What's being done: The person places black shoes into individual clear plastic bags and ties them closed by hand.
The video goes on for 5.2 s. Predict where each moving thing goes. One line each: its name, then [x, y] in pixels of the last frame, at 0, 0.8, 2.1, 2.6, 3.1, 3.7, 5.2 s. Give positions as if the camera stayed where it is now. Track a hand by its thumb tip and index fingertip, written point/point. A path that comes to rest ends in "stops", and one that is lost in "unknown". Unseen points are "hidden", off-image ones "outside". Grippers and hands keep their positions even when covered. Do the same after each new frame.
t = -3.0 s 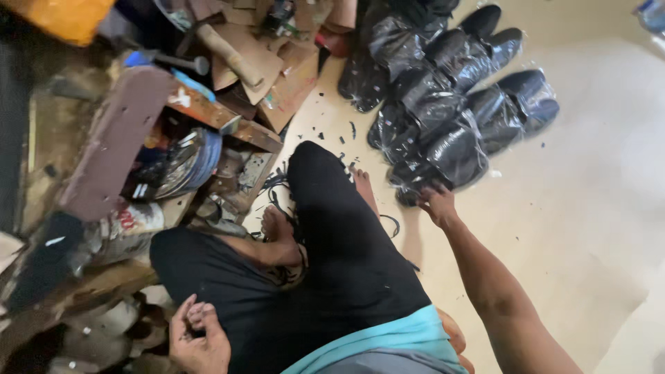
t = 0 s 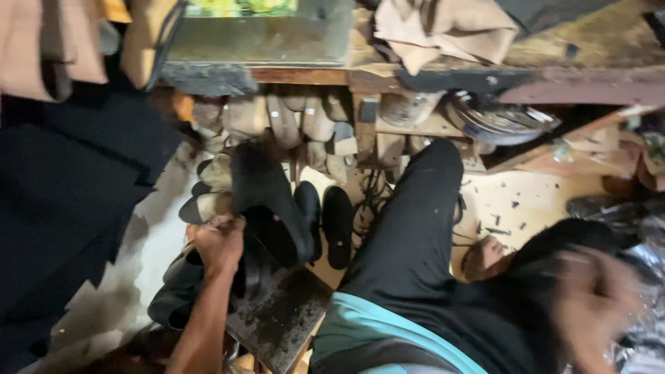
black slip-on shoe: [279, 203] [545, 256] [554, 262] stops
black slip-on shoe: [253, 208] [476, 256] [515, 306] stops
left hand: [216, 222]/[219, 233] [556, 352]/[565, 303] outside unknown
right hand: [570, 264]/[565, 255] [574, 300]/[564, 265] outside outside unknown

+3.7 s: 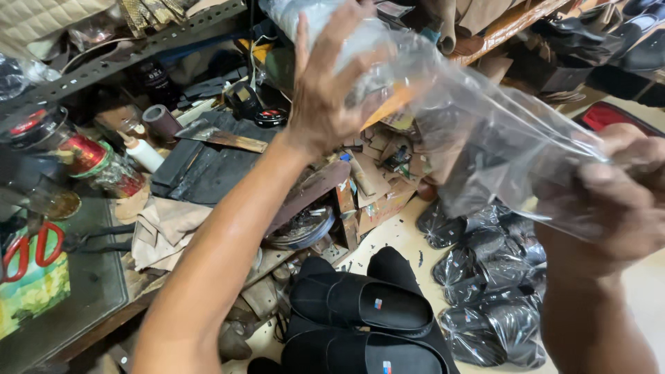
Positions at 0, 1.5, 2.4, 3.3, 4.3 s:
black slip-on shoe: [362, 302] [362, 302] [362, 302] [355, 300] outside
clear plastic bag: [504, 145] [227, 352] [293, 348] [161, 372] [199, 367]
left hand: [395, 83]/[383, 52] outside outside/[259, 366] outside/[95, 362] outside/[192, 372]
right hand: [600, 163]/[607, 173] [296, 304]/[314, 320] [341, 316]/[367, 326] [401, 317]/[378, 292] outside

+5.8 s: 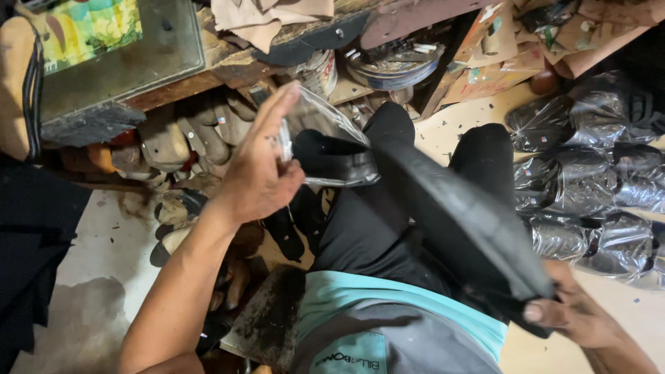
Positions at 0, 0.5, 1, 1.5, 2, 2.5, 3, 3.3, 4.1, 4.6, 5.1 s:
black slip-on shoe: [327, 158] [393, 157] [461, 155] [404, 153] [409, 155] [409, 144] [414, 146] [424, 149] [427, 146] [439, 157] [424, 151]
black slip-on shoe: [462, 231] [375, 186] [483, 146] [461, 155] [468, 153] [466, 149] [467, 151] [479, 156] [481, 153] [494, 183] [475, 178]
clear plastic bag: [324, 140] [371, 166] [477, 145] [434, 154] [439, 157] [438, 151] [440, 155] [450, 159] [452, 157] [465, 173] [449, 165]
left hand: [291, 159]/[296, 90] [402, 234]/[462, 178] [458, 253]/[506, 249] [401, 232]/[416, 211] [383, 220]/[386, 215] [379, 232]/[390, 225] [373, 230]/[384, 221] [377, 232]/[394, 222] [372, 218]/[379, 216] [439, 223]/[434, 210] [404, 226]/[410, 208]
right hand: [531, 310]/[531, 283] [448, 210]/[426, 220] [456, 241]/[469, 194] [404, 239]/[408, 207] [412, 240]/[412, 216] [417, 231]/[423, 200] [430, 214]/[433, 186] [453, 231]/[451, 209] [451, 216]/[452, 203] [460, 214]/[452, 196] [420, 242]/[422, 240]

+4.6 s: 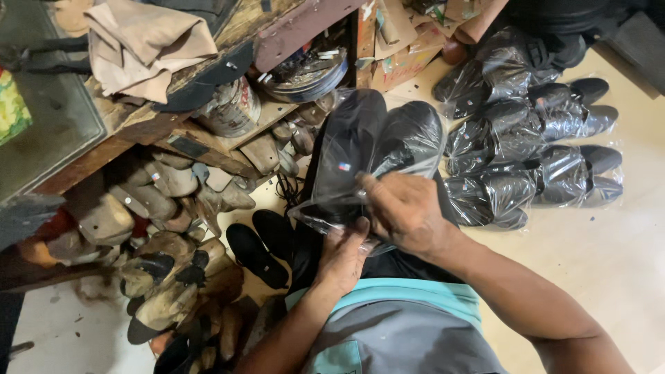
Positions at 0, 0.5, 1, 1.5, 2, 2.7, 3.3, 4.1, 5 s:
black slip-on shoe: [347, 154] [340, 150] [333, 151] [316, 155] [308, 151] [320, 141] [324, 148] stops
black slip-on shoe: [407, 161] [396, 160] [389, 160] [370, 160] [358, 153] [373, 148] [376, 149] [373, 159] [378, 160]
clear plastic bag: [374, 161] [367, 156] [358, 157] [341, 160] [334, 153] [349, 147] [350, 152] [344, 158] [350, 158]
left hand: [373, 212]/[368, 201] [352, 224]/[352, 206] [340, 236]/[351, 241] [327, 242]/[334, 253] [347, 192]/[356, 184] [361, 186]/[357, 190] [335, 229]/[274, 211] [322, 259]/[330, 272] [319, 237]/[325, 239]
right hand: [370, 202]/[362, 187] [351, 238]/[358, 234] [335, 219]/[332, 211] [341, 215]/[343, 212] [347, 208]/[352, 199] [359, 238]/[378, 252] [355, 206]/[366, 237] [317, 226]/[317, 241] [332, 253]/[342, 269]

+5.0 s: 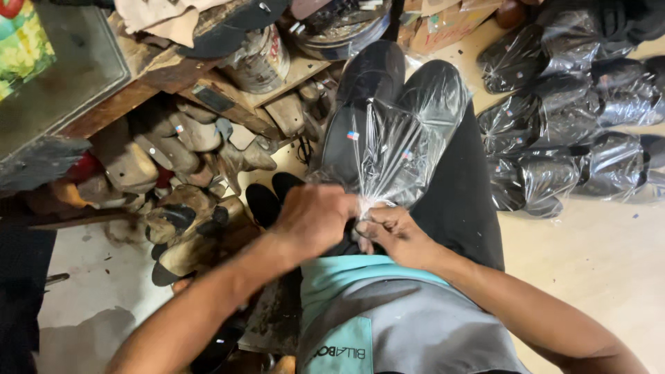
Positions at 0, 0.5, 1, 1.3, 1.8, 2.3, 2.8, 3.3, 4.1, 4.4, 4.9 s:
black slip-on shoe: [359, 116] [365, 112] [365, 112] [364, 113] [368, 115] [369, 111] [375, 104] [392, 139] [434, 129] [438, 126] [430, 124]
black slip-on shoe: [421, 130] [426, 126] [427, 124] [425, 121] [428, 125] [428, 124] [439, 108] [447, 108] [476, 127] [473, 123] [462, 125]
clear plastic bag: [389, 125] [395, 122] [396, 120] [394, 120] [398, 122] [397, 121] [407, 108] [420, 121] [458, 124] [456, 123] [446, 124]
left hand: [346, 208]/[351, 210] [366, 205]/[356, 204] [375, 196]/[379, 199] [373, 202]/[378, 205] [375, 199]/[379, 206] [372, 180]/[371, 190] [396, 178]/[397, 178] [492, 185]/[486, 187] [487, 178]/[472, 180] [486, 159]/[468, 165] [445, 158]/[443, 160]
right hand: [358, 226]/[367, 244] [348, 239]/[361, 236] [368, 263]/[371, 237] [399, 222]/[404, 204] [384, 214]/[397, 219] [393, 223]/[396, 229] [439, 199]/[439, 213] [506, 195]/[500, 209] [460, 200]/[480, 214] [472, 193]/[477, 193] [459, 186]/[453, 187]

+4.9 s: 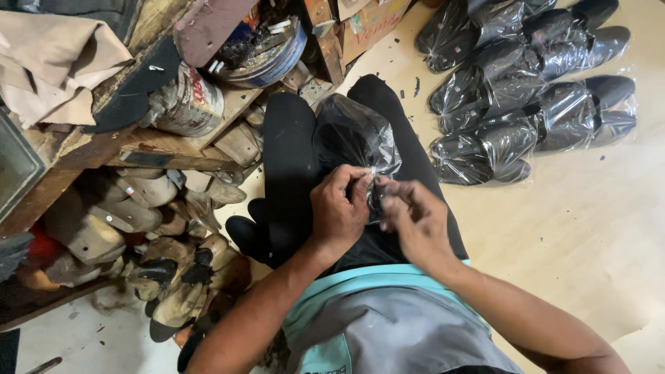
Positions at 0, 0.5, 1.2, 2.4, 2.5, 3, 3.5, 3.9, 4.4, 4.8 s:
left hand: [367, 172]/[367, 173] [365, 176]/[370, 178] [354, 164]/[351, 169] [358, 173]/[362, 179] [360, 175]/[362, 178] [360, 177]/[360, 180] [360, 162]/[355, 168] [367, 168]/[366, 171] [358, 170]/[353, 170] [355, 166]/[350, 162]
right hand: [383, 198]/[380, 198] [378, 169]/[379, 168] [394, 166]/[394, 167] [362, 190]/[361, 186] [362, 190]/[361, 186] [357, 194]/[363, 191] [376, 206]/[371, 194] [378, 242]/[366, 224] [380, 208]/[382, 181] [370, 178]/[371, 163]

